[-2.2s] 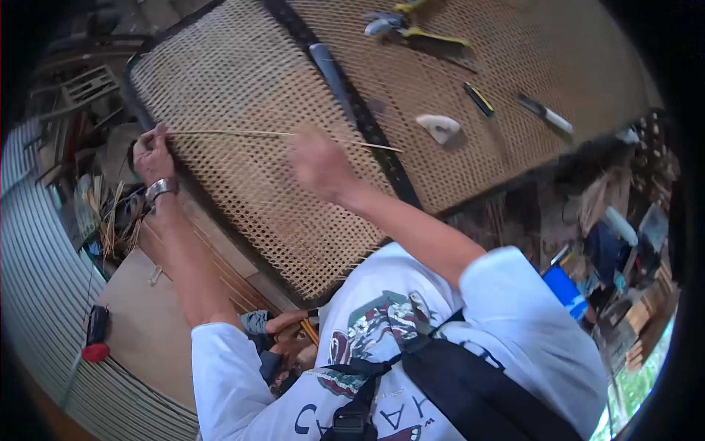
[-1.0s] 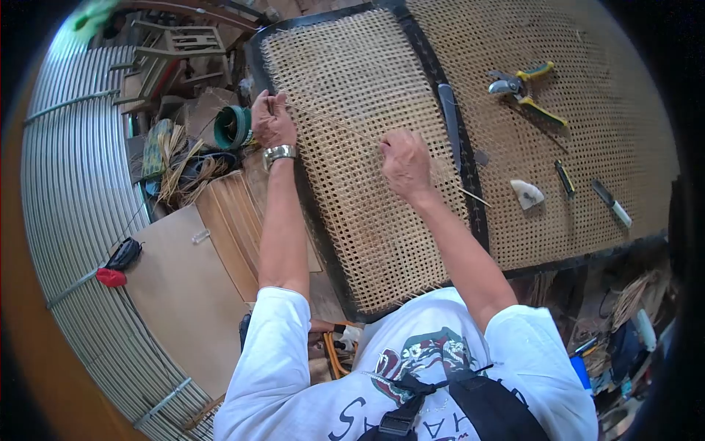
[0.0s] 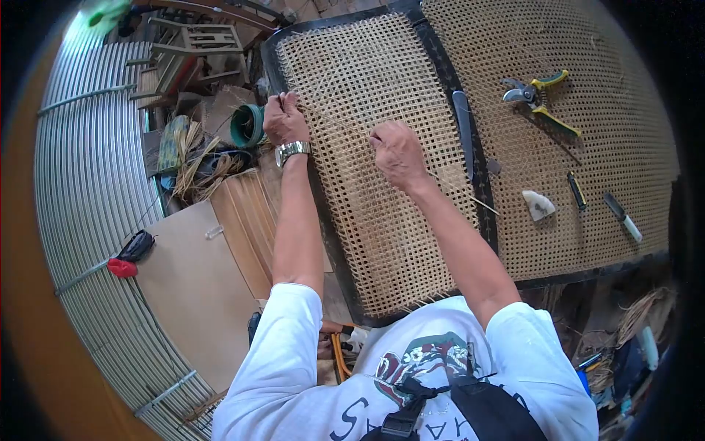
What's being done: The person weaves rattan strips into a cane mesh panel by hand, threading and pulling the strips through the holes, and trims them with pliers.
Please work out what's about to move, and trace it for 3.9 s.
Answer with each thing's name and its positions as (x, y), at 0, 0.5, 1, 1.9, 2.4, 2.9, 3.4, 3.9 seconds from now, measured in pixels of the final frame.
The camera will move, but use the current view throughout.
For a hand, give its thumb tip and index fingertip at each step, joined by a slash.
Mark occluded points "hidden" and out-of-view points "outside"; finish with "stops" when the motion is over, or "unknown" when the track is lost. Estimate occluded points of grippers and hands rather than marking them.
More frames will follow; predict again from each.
thin rattan strip: (370, 142) (399, 155) (406, 159) (403, 156) (402, 158) (409, 160) (411, 160) (401, 158)
small metal tweezers: hidden hidden hidden (478, 197) (479, 199) (483, 203) (402, 144) (390, 143)
left hand: (292, 91)/(286, 103) (274, 87)/(267, 101) (263, 86)/(253, 99) (462, 195)/(473, 191) (468, 201)/(476, 194) (472, 206)/(475, 197) (404, 151)/(401, 136) (401, 161)/(377, 148)
right hand: (375, 136)/(376, 144) (368, 139)/(362, 136) (372, 134)/(376, 137) (490, 215)/(491, 208) (491, 219)/(503, 199) (503, 225)/(517, 211) (497, 210)/(498, 207) (475, 202)/(484, 206)

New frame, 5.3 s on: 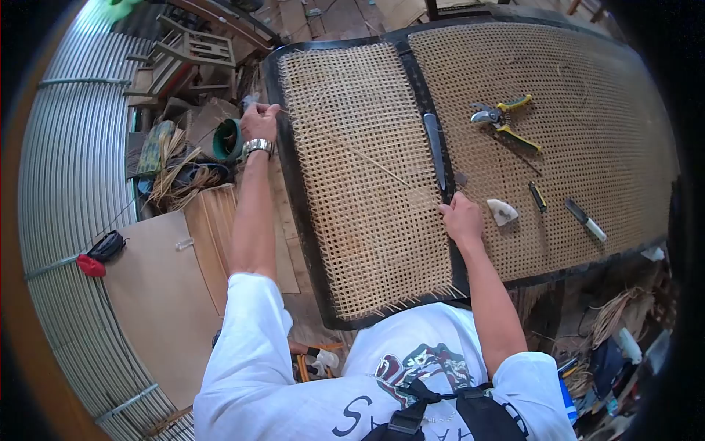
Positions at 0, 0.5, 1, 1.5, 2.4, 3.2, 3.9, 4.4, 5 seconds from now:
thin rattan strip: (363, 158) (363, 149) (474, 186) (414, 187) (418, 190) (412, 187) (411, 178) (403, 188) (395, 169)
small metal tweezers: (250, 103) (293, 124) (342, 152) (393, 185) (403, 184) hidden hidden (393, 183) hidden
left hand: (278, 105)/(267, 111) (272, 88)/(257, 96) (430, 206)/(431, 206) (389, 183)/(380, 189) (400, 188)/(389, 190) (399, 176)/(381, 176) (391, 175)/(382, 176) (393, 177)/(378, 181) (371, 159)/(348, 156)
right hand: (443, 207)/(454, 210) (395, 166)/(392, 162) (521, 147)/(513, 146) (428, 181)/(428, 182) (438, 189)/(436, 187) (414, 167)/(416, 167) (419, 175)/(424, 176) (407, 177)/(410, 179) (411, 169)/(413, 169)

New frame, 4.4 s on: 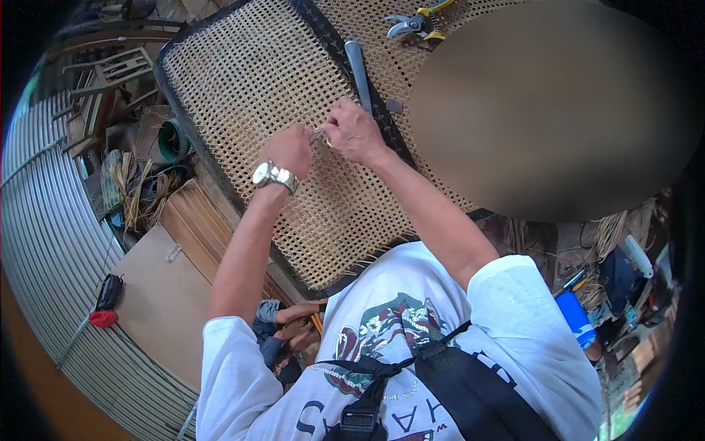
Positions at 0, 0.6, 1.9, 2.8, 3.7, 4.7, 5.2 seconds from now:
thin rattan strip: (327, 139) (303, 126) (308, 127) (310, 127) (298, 127) (344, 127) (340, 132)
small metal tweezers: (315, 137) hidden (292, 126) (300, 128) hidden (250, 107) (298, 115)
left hand: (311, 131)/(300, 140) (270, 128)/(247, 134) (291, 122)/(274, 128) (283, 128)/(280, 130) (239, 113)/(221, 121) (249, 115)/(235, 116) (292, 123)/(283, 119)
right hand: (328, 126)/(332, 126) (323, 119)/(327, 117) (321, 132)/(325, 124) (321, 119)/(328, 118) (346, 139)/(355, 133) (344, 130)/(351, 132) (342, 136)/(343, 129)

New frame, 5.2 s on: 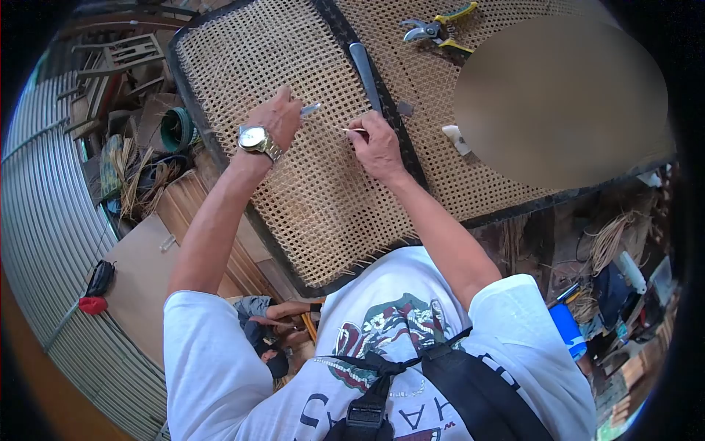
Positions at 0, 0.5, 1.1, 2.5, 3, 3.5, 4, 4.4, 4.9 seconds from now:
thin rattan strip: (350, 130) (344, 131) (290, 114) (314, 116) (318, 118) (323, 120) (319, 121) (319, 121) (278, 106)
small metal tweezers: (310, 109) (283, 101) (186, 88) (350, 141) (295, 123) (298, 122) (302, 120) (301, 122) hidden
left hand: (303, 117)/(294, 112) (286, 109)/(272, 115) (200, 98)/(182, 102) (331, 150)/(336, 146) (286, 123)/(279, 129) (296, 115)/(288, 122) (291, 121)/(286, 126) (291, 121)/(285, 127) (257, 102)/(242, 114)
right hand: (351, 133)/(354, 127) (349, 137)/(351, 130) (343, 129)/(360, 114) (309, 68)/(309, 67) (332, 109)/(339, 107) (343, 104)/(346, 104) (332, 108)/(337, 106) (323, 114)/(325, 111) (281, 109)/(285, 112)

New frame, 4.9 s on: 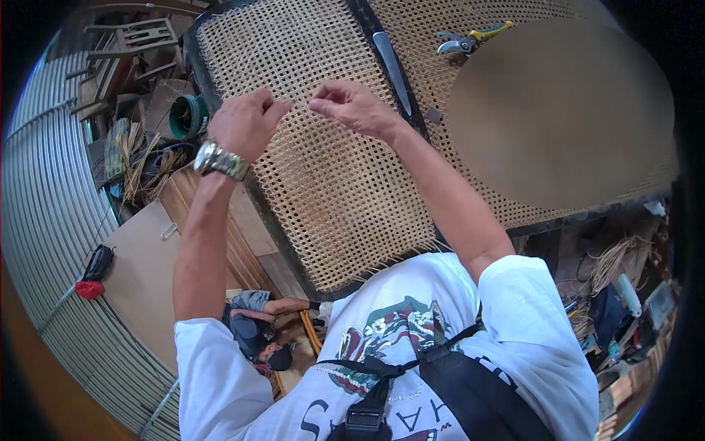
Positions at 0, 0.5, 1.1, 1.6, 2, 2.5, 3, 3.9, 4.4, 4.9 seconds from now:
thin rattan strip: (307, 107) (329, 115) (325, 122) (306, 116) (337, 121) (327, 113) (327, 115) (289, 91) (315, 109) (312, 108)
small metal tweezers: hidden hidden (318, 120) (302, 106) (290, 95) hidden hidden hidden hidden (305, 109)
left hand: (286, 101)/(267, 111) (305, 117)/(298, 120) (309, 119)/(304, 122) (249, 103)/(226, 111) (290, 93)/(273, 98) (302, 107)/(297, 113) (306, 110)/(300, 114) (273, 80)/(249, 89) (289, 105)/(284, 110) (307, 105)/(284, 117)
right hand: (310, 110)/(313, 113) (342, 109)/(350, 111) (328, 119)/(337, 116) (335, 116)/(343, 115) (321, 94)/(326, 100) (334, 106)/(339, 110) (330, 109)/(339, 110) (292, 95)/(292, 94) (325, 103)/(330, 105) (315, 107)/(321, 109)

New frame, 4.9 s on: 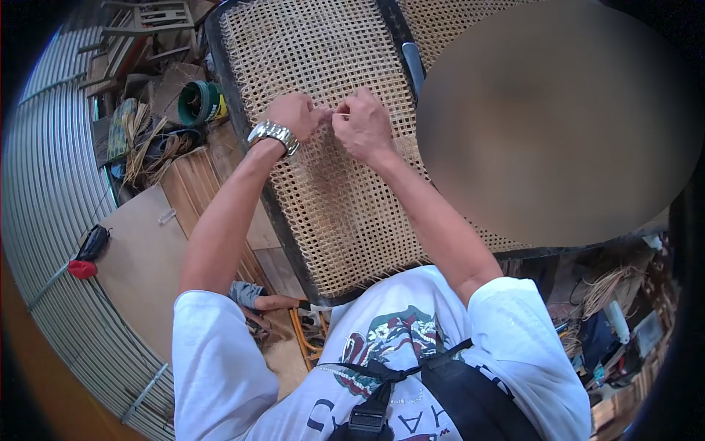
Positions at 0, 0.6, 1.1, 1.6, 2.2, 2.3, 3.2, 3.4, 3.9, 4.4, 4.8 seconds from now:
thin rattan strip: (335, 112) (321, 95) (333, 112) (323, 111) (361, 132) (367, 136) (357, 129) (356, 127) (356, 126) (315, 118) (313, 89)
small metal tweezers: (327, 112) (308, 92) (308, 104) (309, 115) (209, 60) (267, 76) (303, 91) (292, 88) (292, 89) hidden hidden
left hand: (329, 108)/(304, 118) (306, 91)/(283, 95) (313, 105)/(305, 110) (315, 88)/(301, 118) (237, 66)/(207, 80) (284, 83)/(259, 81) (313, 102)/(291, 103) (307, 101)/(284, 101) (303, 100)/(280, 99) (236, 88)/(212, 95) (244, 64)/(219, 72)
right hand: (338, 112)/(344, 114) (326, 96)/(330, 98) (331, 103)/(342, 106) (326, 109)/(332, 111) (373, 146)/(397, 134) (375, 157)/(397, 147) (364, 130)/(364, 133) (363, 130)/(366, 129) (366, 131)/(367, 132) (359, 134)/(361, 128) (347, 102)/(349, 93)

